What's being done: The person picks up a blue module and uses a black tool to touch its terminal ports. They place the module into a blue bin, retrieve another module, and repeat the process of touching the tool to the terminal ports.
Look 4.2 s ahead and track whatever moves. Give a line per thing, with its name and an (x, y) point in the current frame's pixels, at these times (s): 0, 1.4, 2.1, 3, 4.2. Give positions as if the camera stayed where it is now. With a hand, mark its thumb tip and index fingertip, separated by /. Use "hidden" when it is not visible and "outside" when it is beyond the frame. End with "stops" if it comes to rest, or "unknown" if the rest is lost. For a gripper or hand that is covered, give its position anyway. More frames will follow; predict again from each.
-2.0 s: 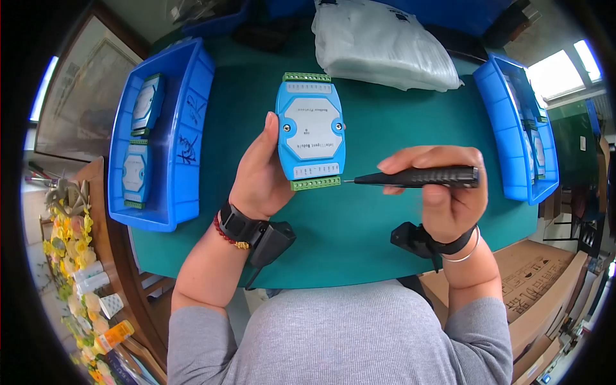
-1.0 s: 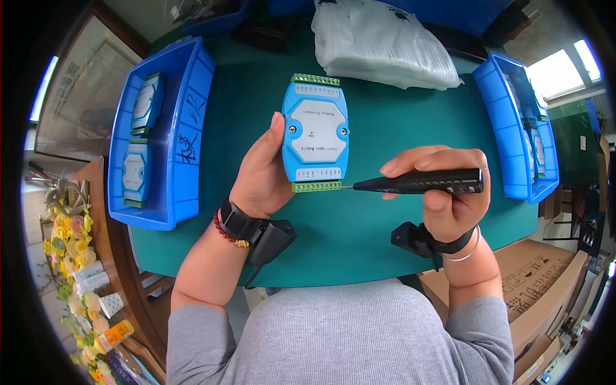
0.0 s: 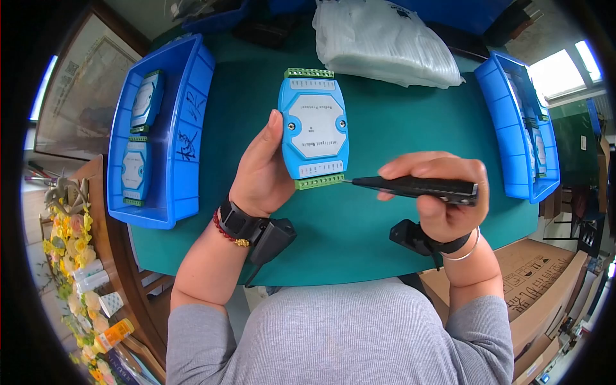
black tester screwdriver: (414, 187) (392, 181) (388, 196) (384, 183) (383, 207)
left hand: (266, 105)/(318, 103) (274, 106)/(319, 105) (273, 106)/(320, 105) (276, 108)/(322, 107) (279, 109)/(324, 109)
right hand: (401, 206)/(412, 170) (378, 199)/(386, 167) (372, 219)/(386, 180) (375, 204)/(383, 168) (365, 226)/(380, 197)

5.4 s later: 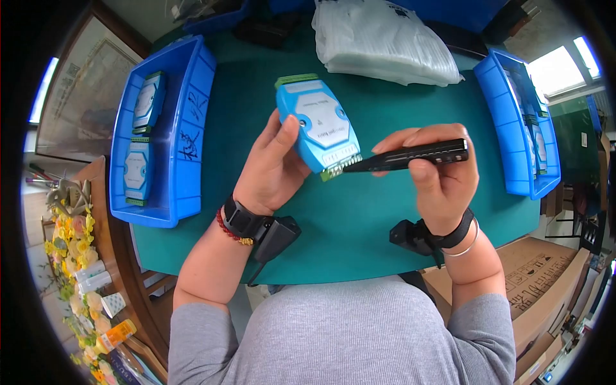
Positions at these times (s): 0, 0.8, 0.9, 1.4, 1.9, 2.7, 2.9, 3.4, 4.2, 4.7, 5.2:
blue module with green terminals: (319, 125) (296, 106) (296, 106) (299, 113) (298, 114) (305, 111) stops
black tester screwdriver: (406, 158) (429, 124) (428, 131) (420, 135) (427, 137) (437, 139) (433, 139) (433, 140) (426, 141) (427, 142) (416, 159)
left hand: (289, 115)/(309, 99) (254, 101)/(298, 83) (255, 100)/(299, 83) (273, 113)/(294, 94) (273, 118)/(301, 91) (277, 112)/(301, 103) stops
right hand: (402, 164)/(412, 140) (462, 132)/(444, 105) (446, 141)/(440, 114) (429, 143)/(431, 123) (449, 147)/(441, 121) (473, 169)/(452, 123) (459, 164)/(446, 124) (467, 167)/(445, 123) (455, 162)/(436, 124) (442, 156)/(439, 127) (427, 187)/(418, 141)

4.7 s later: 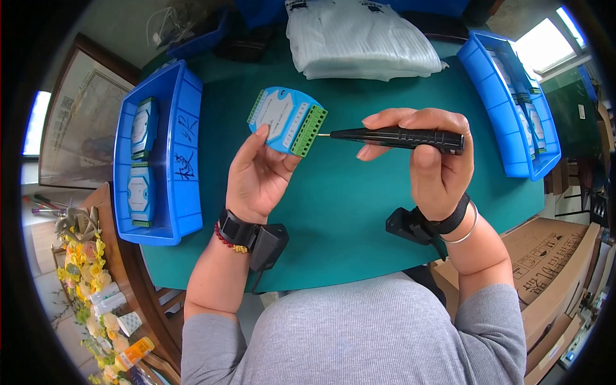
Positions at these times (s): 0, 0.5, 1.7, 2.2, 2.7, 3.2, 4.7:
blue module with green terminals: (285, 120) (286, 120) (283, 117) (283, 116) (283, 116) (269, 111) (501, 55)
black tester screwdriver: (397, 138) (386, 158) (372, 170) (380, 148) (381, 151) (407, 143) (523, 50)
right hand: (414, 150)/(409, 120) (400, 184)/(387, 139) (380, 191)/(371, 151) (398, 163)/(387, 130) (401, 169)/(388, 132) (426, 167)/(414, 131) (506, 58)/(519, 54)

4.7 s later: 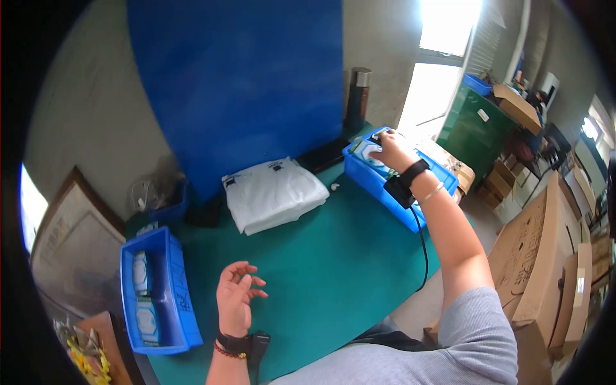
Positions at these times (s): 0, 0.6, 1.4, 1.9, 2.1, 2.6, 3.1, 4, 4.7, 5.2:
black tester screwdriver: (379, 138) (297, 243) (297, 247) (297, 238) (296, 233) (296, 256) (293, 269) (295, 269) (296, 268) (297, 282)
blue module with green terminals: (141, 272) (141, 272) (132, 258) (228, 266) (248, 262) (251, 261) (255, 262) (256, 264) stops
left hand: (248, 276)/(247, 265) (124, 267)/(122, 265) (129, 249)/(131, 254) (216, 259)/(231, 249) (224, 259)/(246, 245) (223, 263)/(246, 249) (225, 263)/(250, 253) (227, 265)/(252, 254) stops
right hand: (369, 155)/(379, 142) (292, 225)/(293, 240) (295, 232)/(293, 242) (299, 221)/(291, 223) (310, 212)/(296, 220) (314, 254)/(296, 249) (306, 277)/(291, 268) (299, 278)/(291, 265) (309, 271)/(294, 264) (305, 296)/(294, 281)

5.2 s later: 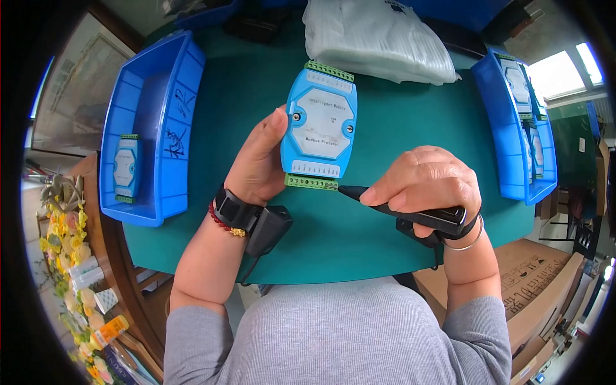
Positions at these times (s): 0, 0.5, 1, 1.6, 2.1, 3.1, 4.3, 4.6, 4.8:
black tester screwdriver: (400, 207) (400, 186) (395, 207) (413, 194) (393, 201) (390, 190) (392, 190) (398, 191) (387, 196)
left hand: (271, 104)/(319, 102) (280, 108)/(319, 103) (278, 104)/(320, 103) (273, 104)/(320, 102) (287, 110)/(323, 106) (290, 112)/(322, 104) (290, 109)/(320, 105) (286, 105)/(319, 104) (286, 106)/(319, 105)
right hand: (401, 242)/(397, 204) (384, 213)/(395, 169) (393, 235)/(390, 202) (437, 224)/(414, 182) (388, 231)/(387, 190) (376, 228)/(393, 170) (380, 226)/(403, 167) (406, 226)/(400, 172) (390, 233)/(386, 182)

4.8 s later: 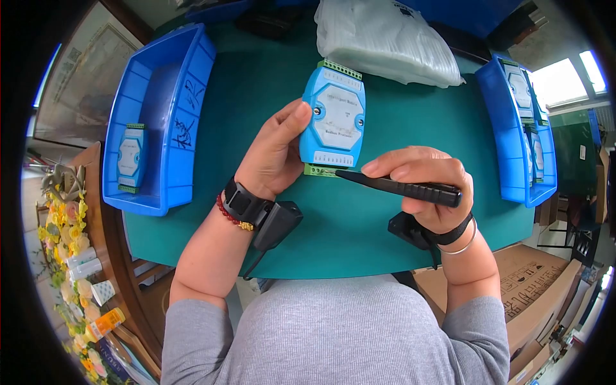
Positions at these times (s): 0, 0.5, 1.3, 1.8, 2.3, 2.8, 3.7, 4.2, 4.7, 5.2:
black tester screwdriver: (398, 187) (398, 176) (394, 196) (395, 174) (396, 185) (392, 177) (435, 141) (435, 135) (442, 127) (441, 128)
blue module with green terminals: (333, 118) (335, 120) (335, 118) (335, 117) (332, 114) (332, 114) (303, 95) (309, 96) stops
right hand: (399, 222)/(396, 174) (384, 202)/(407, 158) (398, 221)/(392, 182) (373, 191)/(391, 158) (389, 200)/(386, 171) (371, 203)/(393, 156) (469, 171)/(442, 124) (448, 149)/(443, 115) (467, 144)/(447, 112) (469, 146)/(445, 113)

